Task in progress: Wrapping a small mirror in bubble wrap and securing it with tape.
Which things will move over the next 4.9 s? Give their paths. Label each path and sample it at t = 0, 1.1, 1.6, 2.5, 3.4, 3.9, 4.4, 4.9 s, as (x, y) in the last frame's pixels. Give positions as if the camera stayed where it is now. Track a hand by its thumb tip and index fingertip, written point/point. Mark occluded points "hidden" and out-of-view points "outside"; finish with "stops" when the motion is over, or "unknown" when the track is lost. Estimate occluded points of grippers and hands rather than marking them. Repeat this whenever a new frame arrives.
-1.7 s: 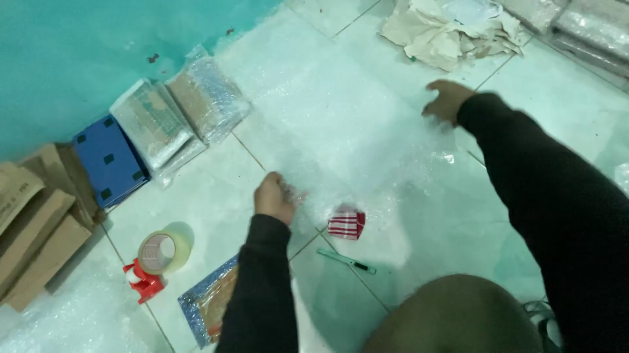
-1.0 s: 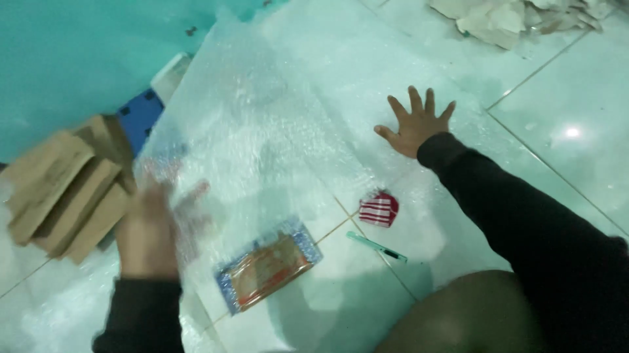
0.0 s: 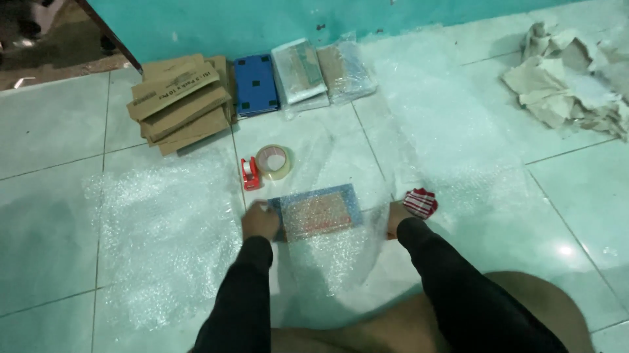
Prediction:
clear bubble wrap sheet: (324, 211) (324, 200) (339, 201) (394, 178) (345, 157) (311, 215) (313, 217) (327, 225)
small blue-edged mirror with cardboard cover: (314, 213) (326, 209) (340, 199) (554, 141) (549, 129) (505, 144) (488, 143) (494, 145)
left hand: (271, 210)/(267, 202) (289, 178)/(280, 170) (311, 208)/(286, 206) (360, 215)/(334, 219) (291, 160)/(276, 137) (332, 277)/(353, 243) (352, 228)/(331, 208) (380, 243)/(380, 236)
right hand: (381, 229)/(389, 227) (361, 209)/(363, 208) (361, 206)/(367, 196) (557, 181)/(578, 168) (543, 164)/(564, 162) (508, 171)/(534, 166) (495, 170)/(512, 162) (500, 170)/(513, 162)

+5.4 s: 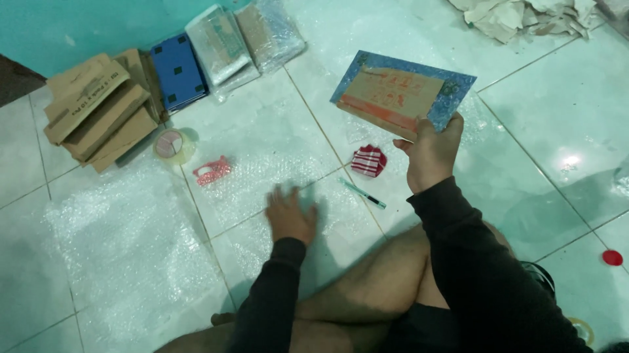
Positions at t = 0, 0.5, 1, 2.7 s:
clear bubble wrap sheet: (275, 206) (280, 202) (286, 198) (277, 204)
small blue-edged mirror with cardboard cover: (403, 96) (393, 99) (386, 100) (398, 96)
red tape dispenser: (212, 171) (217, 174) (209, 172) (186, 188)
red and white striped cloth: (369, 161) (369, 161) (369, 161) (381, 154)
green utility knife: (363, 193) (363, 193) (363, 193) (370, 166)
left hand: (312, 206)/(296, 188) (197, 189)/(188, 170) (207, 189)/(178, 167) (385, 187)/(387, 181)
right hand: (423, 118)/(440, 109) (416, 122)/(432, 108) (407, 119)/(418, 107) (417, 113)/(430, 104)

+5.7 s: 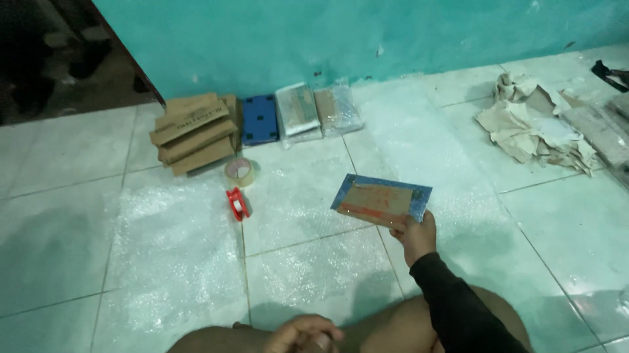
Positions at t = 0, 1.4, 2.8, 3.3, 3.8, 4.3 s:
clear bubble wrap sheet: (310, 245) (310, 245) (310, 245) (310, 245) (310, 245) (309, 230)
small blue-edged mirror with cardboard cover: (381, 202) (297, 185) stops
left hand: (321, 340)/(326, 329) (286, 210)/(264, 209) (287, 208)/(264, 208) (288, 209)/(264, 209) (287, 210)/(264, 208) (313, 215)/(303, 200)
right hand: (408, 218)/(408, 209) (334, 198)/(344, 185) (321, 206)/(341, 189) (321, 206)/(341, 189) (320, 206)/(341, 190) (301, 178)/(304, 162)

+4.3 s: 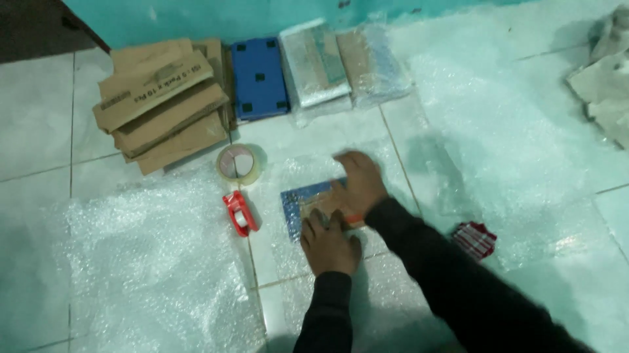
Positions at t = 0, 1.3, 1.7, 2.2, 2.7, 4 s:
clear bubble wrap sheet: (339, 240) (352, 260) (355, 263) (356, 263) (355, 263) (345, 262)
red tape dispenser: (239, 213) (239, 213) (239, 213) (239, 213) (239, 213) (385, 282)
left hand: (354, 240)/(338, 215) (344, 242)/(320, 215) (333, 240)/(307, 213) (328, 240)/(305, 213) (332, 241)/(302, 212) (330, 229)/(301, 207)
right hand: (333, 184)/(336, 159) (326, 212)/(324, 210) (343, 202)/(331, 194) (390, 202)/(380, 191) (375, 190)/(366, 182) (408, 292)/(394, 243)

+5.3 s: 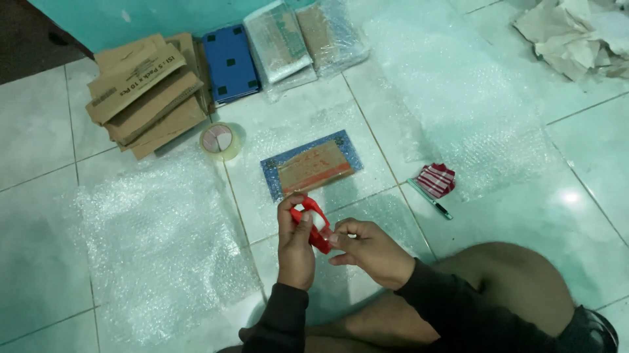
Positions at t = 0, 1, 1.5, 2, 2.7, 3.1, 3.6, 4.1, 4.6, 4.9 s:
red tape dispenser: (312, 224) (304, 228) (304, 228) (304, 227) (304, 228) (305, 220) (303, 224) (251, 205) (247, 208) (244, 210)
left hand: (307, 217)/(306, 200) (286, 211)/(289, 194) (280, 209)/(290, 197) (279, 209)/(289, 197) (279, 207)/(291, 196) (326, 231)/(283, 194) (335, 243)/(283, 206) (265, 210)/(233, 193) (277, 167)/(245, 147) (314, 132)/(303, 108)
right hand: (334, 237)/(334, 246) (324, 256)/(330, 267) (323, 258)/(327, 268) (322, 259)/(327, 269) (322, 259)/(328, 267) (326, 243)/(331, 252) (330, 246)/(333, 249) (338, 251)/(341, 251) (345, 232)/(343, 218) (342, 229)/(344, 204)

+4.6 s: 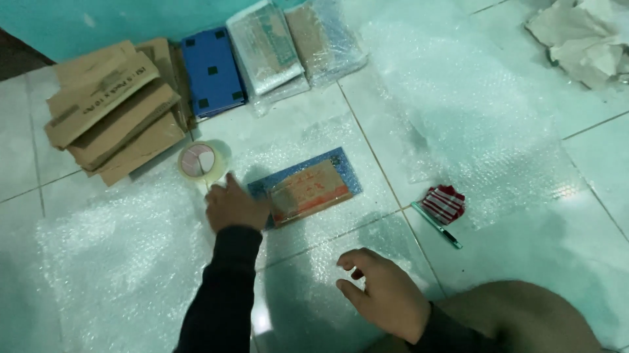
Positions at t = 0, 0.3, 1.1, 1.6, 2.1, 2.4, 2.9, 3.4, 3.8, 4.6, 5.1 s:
clear bubble wrap sheet: (320, 230) (318, 229) (326, 248) (332, 248) (331, 245) (330, 246) (329, 246) (331, 245) (330, 245) stops
left hand: (264, 198)/(226, 176) (305, 155)/(292, 128) (343, 204)/(321, 179) (348, 215)/(328, 187) (345, 212)/(328, 188) (343, 211)/(329, 189) (343, 210)/(333, 193) (344, 209)/(332, 193) (344, 209)/(332, 194) (296, 216)/(279, 195) (237, 262)/(221, 224)
right hand: (345, 286)/(342, 267) (342, 279)/(342, 247) (341, 266)/(342, 249) (354, 201)/(353, 201) (341, 187)/(353, 172) (338, 185)/(349, 169) (339, 185)/(349, 169) (343, 181)/(351, 170) (345, 187)/(350, 187) (352, 255)/(366, 237) (340, 337)/(340, 312)

